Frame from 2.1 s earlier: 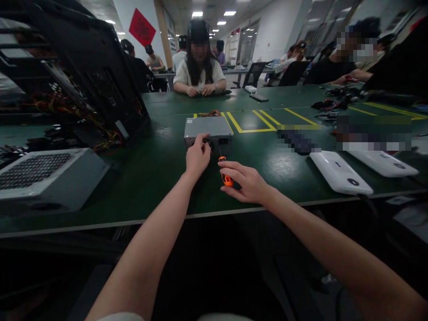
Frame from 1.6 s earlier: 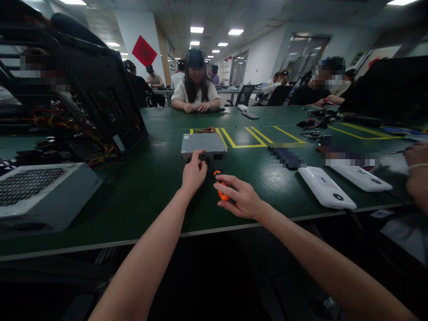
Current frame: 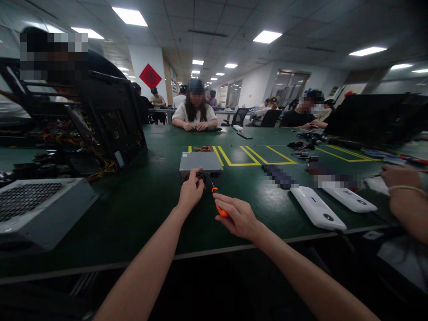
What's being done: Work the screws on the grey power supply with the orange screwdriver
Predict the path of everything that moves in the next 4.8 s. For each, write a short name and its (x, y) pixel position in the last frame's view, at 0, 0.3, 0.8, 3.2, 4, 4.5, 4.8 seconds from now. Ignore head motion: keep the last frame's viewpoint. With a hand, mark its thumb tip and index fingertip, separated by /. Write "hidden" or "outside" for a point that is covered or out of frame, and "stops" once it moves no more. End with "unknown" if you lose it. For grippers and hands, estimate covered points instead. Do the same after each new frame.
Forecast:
orange and black screwdriver: (218, 200) (220, 199) (222, 198) (228, 192) (209, 202) stops
left hand: (203, 180)/(202, 168) (191, 172)/(191, 164) (185, 167)/(188, 168) (181, 169)/(181, 168) (211, 180)/(207, 187) (210, 179)/(211, 184) (210, 178)/(210, 184)
right hand: (217, 218)/(214, 204) (220, 215)/(214, 202) (223, 210)/(217, 200) (217, 183)/(211, 178) (203, 195)/(204, 190) (207, 213)/(204, 208) (206, 216)/(197, 209)

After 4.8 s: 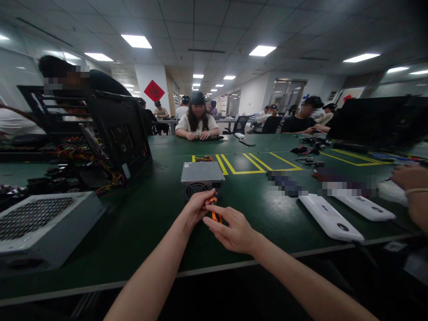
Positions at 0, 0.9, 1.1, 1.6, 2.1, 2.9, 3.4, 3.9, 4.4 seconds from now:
orange and black screwdriver: (215, 211) (218, 209) (219, 213) (217, 210) (226, 201) (223, 208) (216, 216) stops
left hand: (216, 189)/(216, 194) (216, 191)/(217, 196) (216, 191)/(216, 197) (215, 190)/(217, 194) (210, 191)/(215, 193) (215, 201)/(216, 203) stops
right hand: (214, 229)/(205, 221) (219, 225)/(212, 212) (214, 227)/(214, 215) (214, 230)/(212, 220) (228, 214)/(224, 208) (218, 211)/(225, 211) (217, 212)/(214, 212) (215, 211)/(212, 210) (217, 211)/(214, 208)

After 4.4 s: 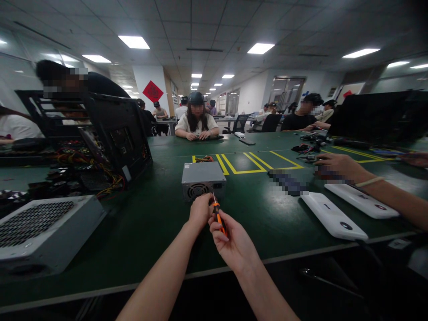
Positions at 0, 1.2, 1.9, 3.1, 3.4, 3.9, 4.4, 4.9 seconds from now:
left hand: (214, 203)/(216, 203) (216, 201)/(218, 201) (208, 191)/(210, 189) (201, 186)/(203, 179) (207, 189)/(212, 177) stops
right hand: (219, 213)/(216, 210) (219, 213)/(214, 211) (218, 222)/(218, 213) (227, 239)/(217, 228) (219, 244)/(212, 229) (220, 244)/(214, 229) (219, 245)/(216, 227) (218, 243)/(220, 224)

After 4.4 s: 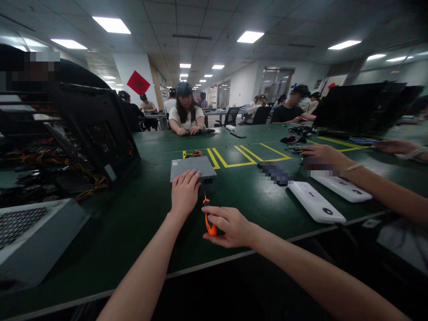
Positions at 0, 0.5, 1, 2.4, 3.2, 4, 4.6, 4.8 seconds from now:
orange and black screwdriver: (208, 214) (210, 213) (211, 212) (214, 204) (209, 205) (209, 205) (211, 203) (211, 207)
right hand: (208, 240)/(205, 223) (207, 238)/(209, 219) (209, 235)/(209, 218) (216, 231)/(214, 206) (213, 231)/(205, 211) (211, 233)/(207, 211) (215, 227)/(207, 208) (211, 230)/(210, 213)

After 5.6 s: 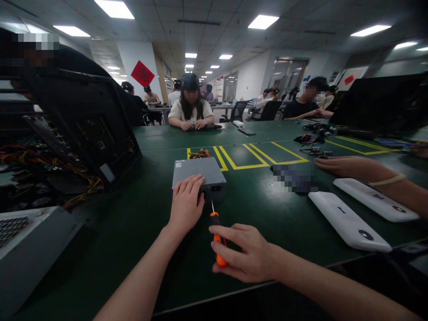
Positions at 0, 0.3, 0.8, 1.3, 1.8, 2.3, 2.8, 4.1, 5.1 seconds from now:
orange and black screwdriver: (217, 231) (222, 233) (218, 226) (221, 222) (232, 222) (228, 226) (225, 235) (226, 246) (225, 245)
right hand: (219, 270)/(214, 250) (227, 273)/(213, 248) (224, 264)/(210, 249) (221, 251)/(211, 239) (229, 231)/(232, 225) (225, 229)/(228, 233) (216, 222)/(219, 229) (218, 227)/(220, 233) (218, 229)/(219, 234)

